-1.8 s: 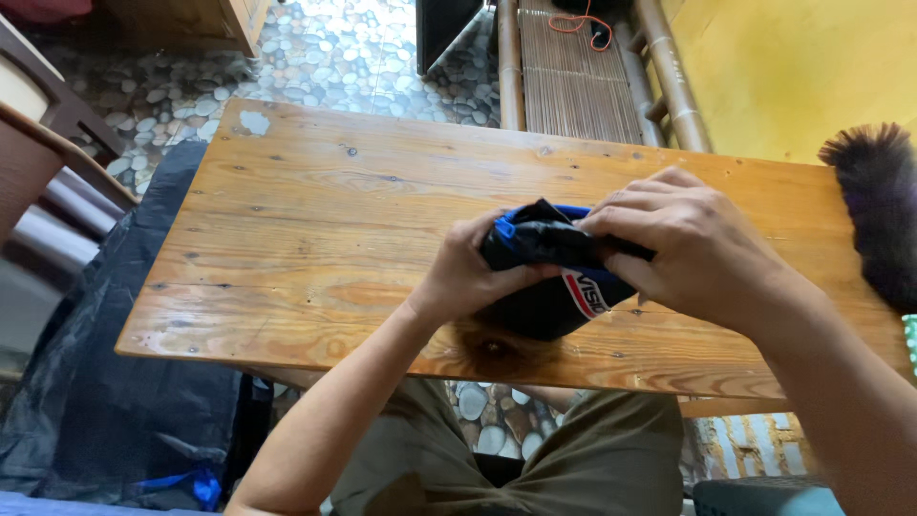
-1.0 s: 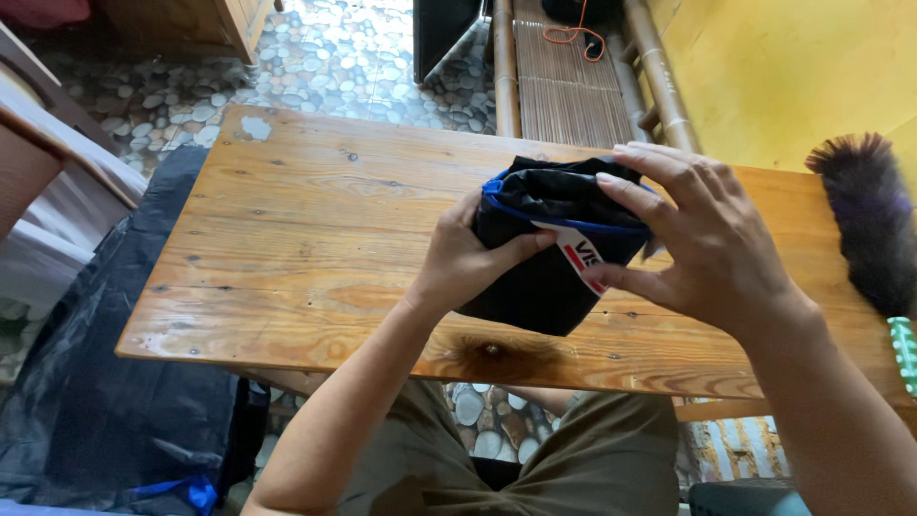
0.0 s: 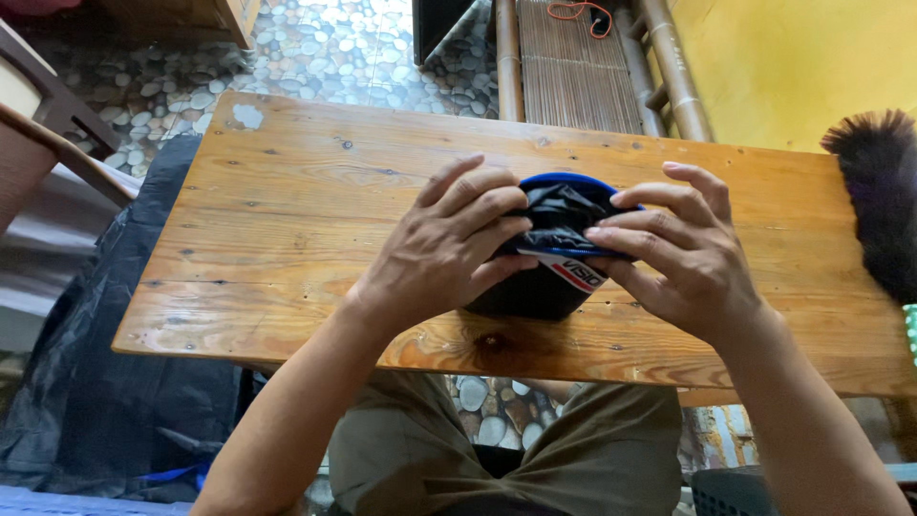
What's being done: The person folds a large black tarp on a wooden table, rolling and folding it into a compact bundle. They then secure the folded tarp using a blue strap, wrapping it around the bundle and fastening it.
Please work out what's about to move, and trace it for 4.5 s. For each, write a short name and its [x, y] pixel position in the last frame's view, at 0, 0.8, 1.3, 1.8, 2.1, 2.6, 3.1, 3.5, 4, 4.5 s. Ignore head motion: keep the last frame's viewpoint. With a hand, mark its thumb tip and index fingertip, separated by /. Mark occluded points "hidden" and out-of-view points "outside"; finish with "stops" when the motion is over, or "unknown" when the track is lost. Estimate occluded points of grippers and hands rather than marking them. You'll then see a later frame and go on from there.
folded black tarp: [559, 216] [553, 219] [555, 221] [558, 235] [537, 245] [511, 241] [522, 245] [528, 243] hidden hidden
left hand: [543, 259]/[533, 224] [541, 260]/[505, 249] [536, 256]/[507, 247] [523, 252]/[499, 273] [534, 262]/[529, 227] [530, 269]/[494, 190] [534, 273]/[502, 245] [536, 260]/[495, 249] [535, 267]/[507, 262] [529, 251]/[509, 249]
right hand: [590, 257]/[588, 241] [545, 266]/[548, 239] [555, 273]/[558, 254] [552, 287]/[556, 262] [555, 267]/[565, 256] [556, 259]/[565, 258] [555, 262]/[564, 258] [557, 258]/[563, 255] [556, 263]/[566, 259] [555, 255]/[553, 247]

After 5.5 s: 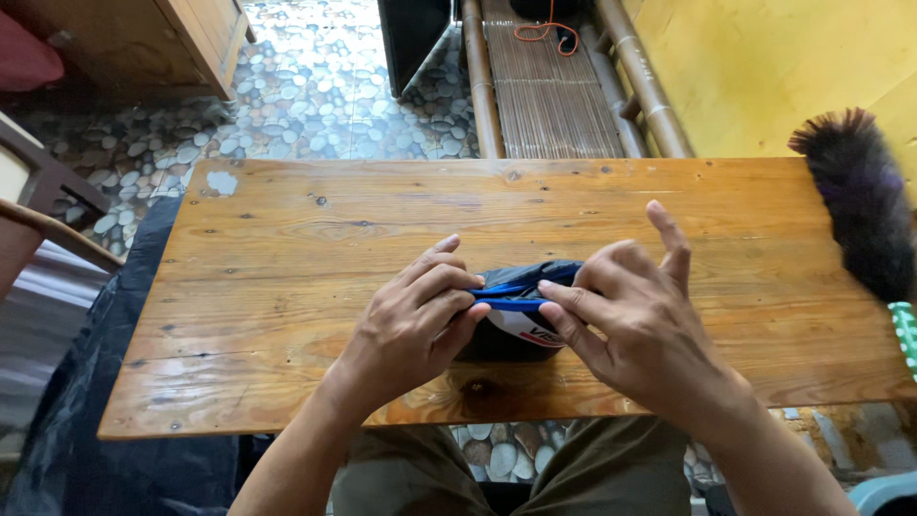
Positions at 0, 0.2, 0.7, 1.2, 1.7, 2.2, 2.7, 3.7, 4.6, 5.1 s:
black pouch with blue zipper: [516, 318] [511, 317] [506, 310] [499, 312] [492, 322] [492, 320] [483, 323] [477, 330] [480, 332] [488, 331]
left hand: [487, 308]/[475, 309] [487, 307]/[477, 305] [484, 293]/[474, 291] [481, 296]/[469, 267] [478, 297]/[471, 288] [479, 289]/[469, 279] [463, 300]/[459, 264] [461, 297]/[452, 272] [468, 292]/[461, 276] [471, 296]/[469, 285]
right hand: [539, 313]/[538, 292] [544, 307]/[545, 297] [540, 285]/[537, 274] [542, 286]/[539, 279] [531, 305]/[528, 271] [515, 303]/[528, 290] [499, 287]/[500, 278] [491, 285]/[501, 280] [492, 289]/[502, 283] [428, 330]/[428, 285]

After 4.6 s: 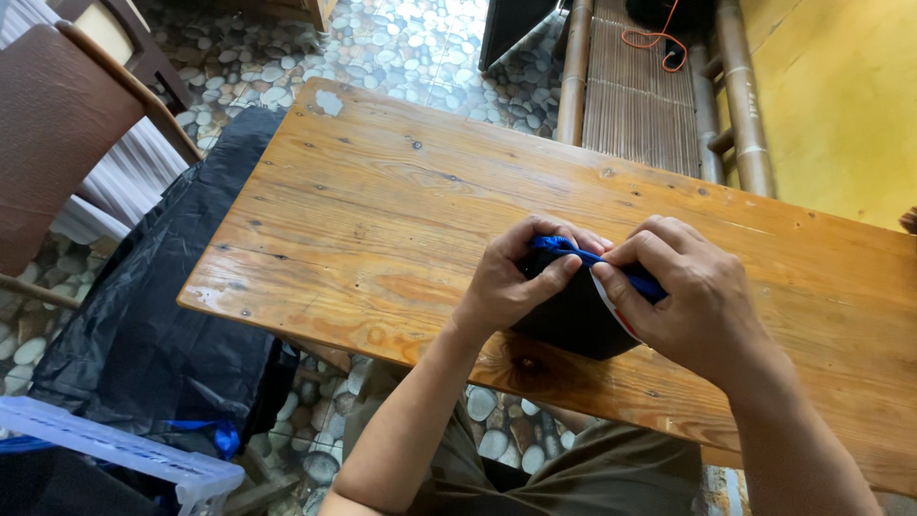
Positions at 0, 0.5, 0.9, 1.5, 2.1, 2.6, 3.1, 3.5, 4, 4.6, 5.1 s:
black pouch with blue zipper: [576, 304] [584, 305] [590, 309] [595, 310] [607, 298] [611, 288] [631, 302] [631, 303] [627, 308] stops
left hand: [578, 262]/[576, 244] [573, 268]/[571, 257] [560, 275]/[553, 274] [570, 280]/[570, 263] [581, 259]/[582, 249] [571, 244]/[573, 237] [642, 297]/[624, 281] [633, 295]/[617, 284] [634, 288]/[618, 269] [654, 297]/[646, 276] [640, 295]/[625, 285]
right hand: [600, 266]/[609, 264] [527, 287]/[539, 244] [533, 267]/[544, 265] [577, 261]/[560, 267] [664, 264]/[644, 257] [647, 287]/[658, 265] [649, 299]/[644, 280] [666, 305]/[682, 263] [660, 299]/[670, 278] [666, 295]/[669, 282] [654, 314]/[698, 235]

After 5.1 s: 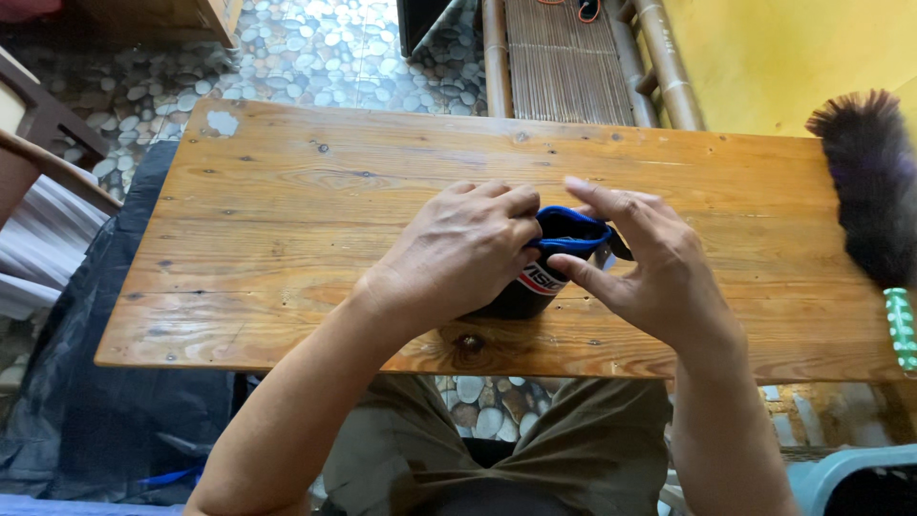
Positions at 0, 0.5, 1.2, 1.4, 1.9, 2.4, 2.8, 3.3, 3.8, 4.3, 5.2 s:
black pouch with blue zipper: [530, 275] [530, 276] [524, 274] [521, 273] [518, 274] [501, 275] [491, 276] [474, 283] [493, 277] [512, 267] [555, 151]
left hand: [538, 254]/[523, 247] [537, 251]/[519, 238] [535, 244]/[532, 228] [535, 250]/[532, 200] [529, 248]/[503, 236] [504, 261]/[502, 230] [493, 255]/[499, 237] [494, 251]/[487, 239] [504, 254]/[503, 228] [506, 253]/[503, 230] [505, 103]/[490, 109]
right hand: [555, 270]/[573, 184] [556, 242]/[565, 229] [557, 242]/[546, 217] [560, 239]/[553, 221] [548, 262]/[548, 198] [542, 241]/[546, 230] [461, 294]/[496, 232] [487, 238]/[492, 239] [540, 232]/[534, 221] [634, 235]/[620, 221] [581, 164]/[598, 153]

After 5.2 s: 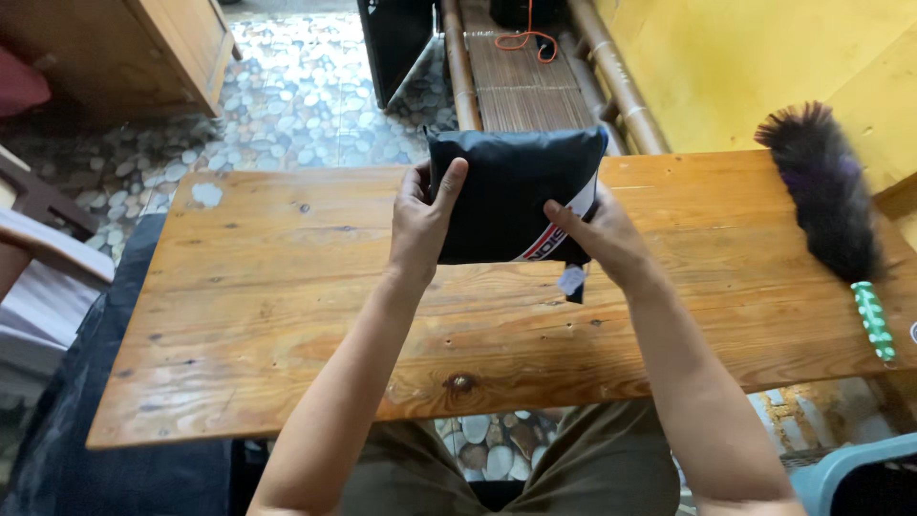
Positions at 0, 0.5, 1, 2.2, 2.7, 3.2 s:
black pouch with blue zipper: [513, 196] [523, 218] [520, 222] [513, 231] [510, 235] [511, 243]
left hand: [460, 160]/[449, 166] [471, 175]/[468, 204] [459, 175]/[463, 202] [452, 179]/[464, 206] [508, 201]/[477, 177] [506, 224]/[480, 196]
right hand: [538, 206]/[553, 193] [569, 180]/[556, 205] [577, 169]/[551, 203] [562, 174]/[548, 204] [525, 217]/[524, 181] [514, 236]/[519, 203]

